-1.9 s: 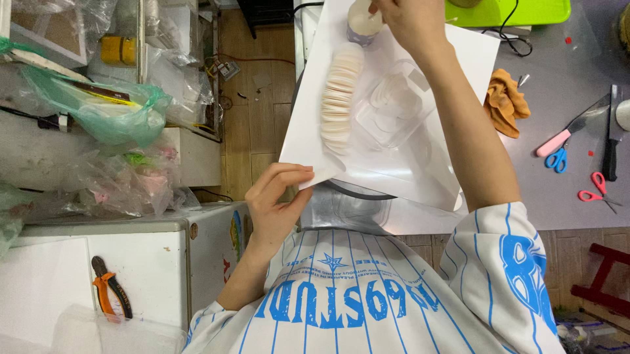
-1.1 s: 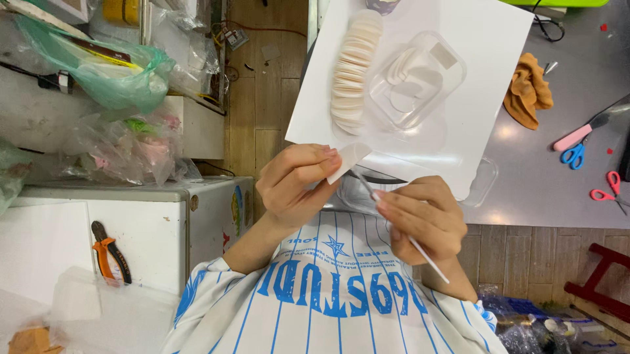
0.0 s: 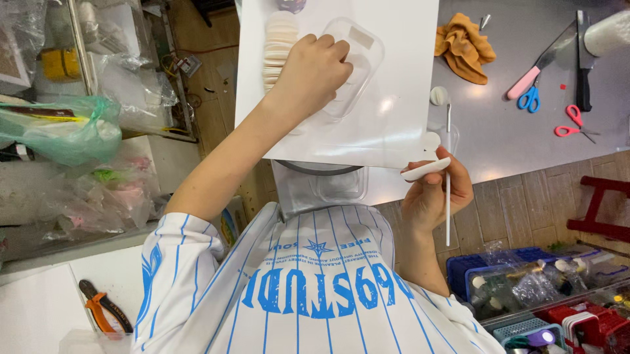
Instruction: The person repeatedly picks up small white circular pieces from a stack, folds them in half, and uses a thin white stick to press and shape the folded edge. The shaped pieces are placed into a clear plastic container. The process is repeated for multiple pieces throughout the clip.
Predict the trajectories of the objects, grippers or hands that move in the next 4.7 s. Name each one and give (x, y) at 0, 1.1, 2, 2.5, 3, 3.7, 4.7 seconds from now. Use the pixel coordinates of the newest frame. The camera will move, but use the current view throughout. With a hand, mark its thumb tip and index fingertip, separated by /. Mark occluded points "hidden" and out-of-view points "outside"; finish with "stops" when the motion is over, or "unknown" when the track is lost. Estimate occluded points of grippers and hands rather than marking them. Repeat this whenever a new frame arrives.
thin white brush: (448, 177) (443, 177) (420, 161) (420, 159) (414, 161) (430, 187) (395, 156)
white folded paper ball: (426, 169) (418, 169) (377, 155) (370, 148) (370, 149) (372, 196) (356, 166)
left hand: (327, 80)/(332, 78) (332, 81)/(339, 71) (355, 146)/(350, 145) (355, 154)/(351, 154) (367, 164)/(356, 165) (370, 193)/(362, 176) (359, 181)/(361, 144)
right hand: (432, 177)/(439, 152) (423, 177)/(429, 153) (378, 159)/(397, 144) (369, 149)/(389, 148) (369, 149)/(387, 152) (373, 223)/(394, 197) (366, 157)/(372, 151)

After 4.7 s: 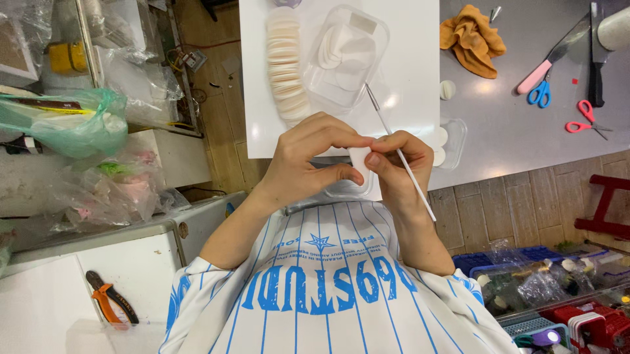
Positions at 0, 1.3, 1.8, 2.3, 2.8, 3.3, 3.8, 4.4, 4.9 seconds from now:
thin white brush: (401, 153) (431, 160) (408, 183) (417, 198) (490, 225) (494, 148) (528, 161) (295, 131) (323, 161)
white folded paper ball: (360, 163) (377, 163) (365, 194) (380, 208) (449, 223) (477, 128) (461, 102) stops
left hand: (362, 179)/(365, 141) (369, 176)/(379, 137) (363, 226)/(368, 174) (373, 234)/(387, 191) (453, 240)/(461, 210) (427, 274)/(414, 241) (311, 261)/(308, 246) (209, 244)/(206, 232) (253, 176)/(245, 166)
right hand: (370, 155)/(377, 148) (379, 177)/(398, 157) (370, 212)/(390, 193) (394, 226)/(404, 205) (451, 238)/(470, 228) (472, 133)/(485, 136) (521, 146)/(514, 129) (274, 136)/(275, 132) (297, 165)/(300, 169)

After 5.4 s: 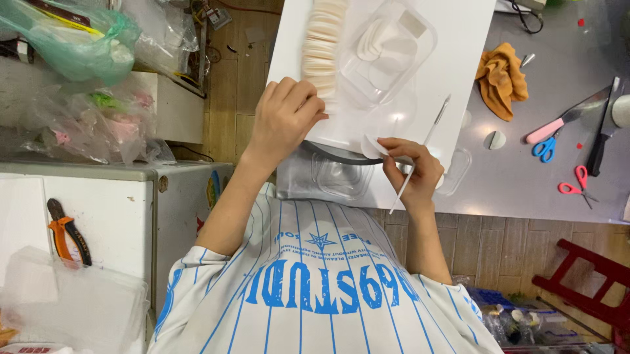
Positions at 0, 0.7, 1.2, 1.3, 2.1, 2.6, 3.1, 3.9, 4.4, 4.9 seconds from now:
thin white brush: (420, 154) (426, 153) (438, 156) (441, 156) (447, 146) (458, 137) (461, 137) (445, 141) (439, 140) (438, 140)
white folded paper ball: (373, 148) (375, 140) (391, 140) (395, 137) (400, 129) (397, 132) (408, 118) (402, 127) (399, 122) (400, 148)
left hand: (327, 115)/(315, 110) (343, 123)/(356, 113) (385, 101)/(383, 84) (378, 75)/(377, 62) (380, 74)/(377, 66) (392, 99)/(384, 92) (401, 102)/(395, 83) (398, 115)/(402, 91) (395, 109)/(410, 91) (388, 140)/(401, 130)
right hand: (385, 152)/(393, 150) (391, 141)/(398, 135) (404, 140)/(412, 137) (409, 138)/(418, 135) (415, 127)/(425, 124) (416, 123)/(430, 121) (419, 119)/(433, 119) (409, 139)/(415, 130) (411, 135)/(411, 124) (418, 147)/(416, 139)

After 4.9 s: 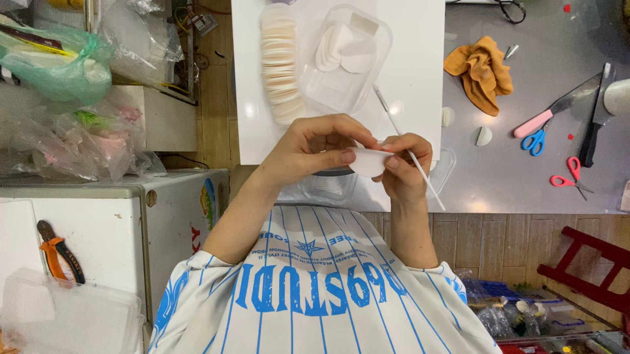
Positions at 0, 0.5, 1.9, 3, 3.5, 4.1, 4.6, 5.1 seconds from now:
thin white brush: (408, 149) (427, 153) (421, 160) (422, 176) (421, 168) (431, 160) (424, 173) (436, 176)
white folded paper ball: (368, 162) (379, 139) (371, 153) (373, 175) (373, 178) stops
left hand: (351, 157)/(364, 146) (360, 163)/(372, 157) (365, 169)/(363, 142) (359, 201)/(363, 166) (361, 202)/(360, 168) (351, 199)/(356, 164) (356, 201)/(356, 168) (356, 204)/(357, 169)
right hand: (389, 158)/(387, 150) (387, 148)/(399, 134) (382, 157)/(393, 146) (358, 183)/(375, 180) (404, 203)/(385, 160) (386, 186)/(391, 158) (418, 182)/(385, 162) (402, 193)/(397, 164)

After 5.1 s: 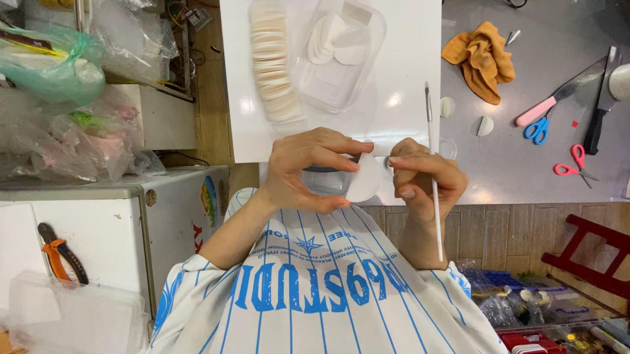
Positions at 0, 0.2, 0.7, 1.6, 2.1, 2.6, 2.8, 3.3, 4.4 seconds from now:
thin white brush: (433, 172) (420, 171) (444, 173) (412, 140) (344, 43) outside outside (406, 185) hidden
white folded paper ball: (364, 178) (366, 178) (348, 171) (334, 146) (278, 165) (253, 164) (268, 157) (306, 173) (244, 151)
left hand: (351, 202)/(351, 167) (353, 200)/(351, 169) (327, 184)/(345, 157) (301, 136)/(340, 134) (246, 165)/(281, 156) (220, 170)/(251, 153) (233, 162)/(266, 146) (268, 173)/(306, 161) (262, 166)/(225, 126)
right hand: (398, 190)/(392, 160) (385, 195)/(384, 160) (366, 190)/(393, 169) (351, 161)/(367, 139) outside outside outside/(356, 2) (357, 200)/(354, 177) unknown

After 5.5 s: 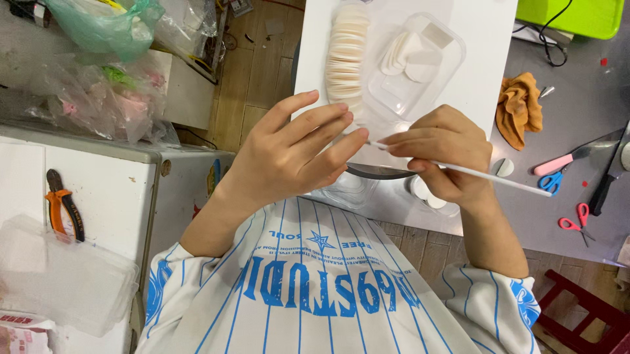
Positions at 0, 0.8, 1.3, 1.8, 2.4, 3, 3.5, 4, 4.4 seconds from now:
thin white brush: (458, 168) (432, 195) (470, 196) (480, 180) (491, 172) (498, 179) (506, 185) (496, 193) (459, 177)
white folded paper ball: hidden (410, 214) (442, 184) (443, 167) (433, 158) (450, 154) (461, 164) (442, 179) (419, 178)
left hand: (342, 146)/(362, 130) (414, 231)/(431, 212) (429, 59)/(430, 60) (437, 63)/(432, 55) (438, 144)/(429, 145) (446, 156)/(432, 159) (448, 174)/(447, 162) (437, 175)/(430, 143) (414, 184)/(410, 168)
right hand: (400, 163)/(396, 150) (417, 210)/(416, 201) (450, 192)/(453, 191) (452, 173)/(464, 176) (443, 157)/(467, 168) (446, 162)/(471, 174) (449, 168)/(471, 182) (431, 185)/(465, 193) (421, 173)/(432, 177)

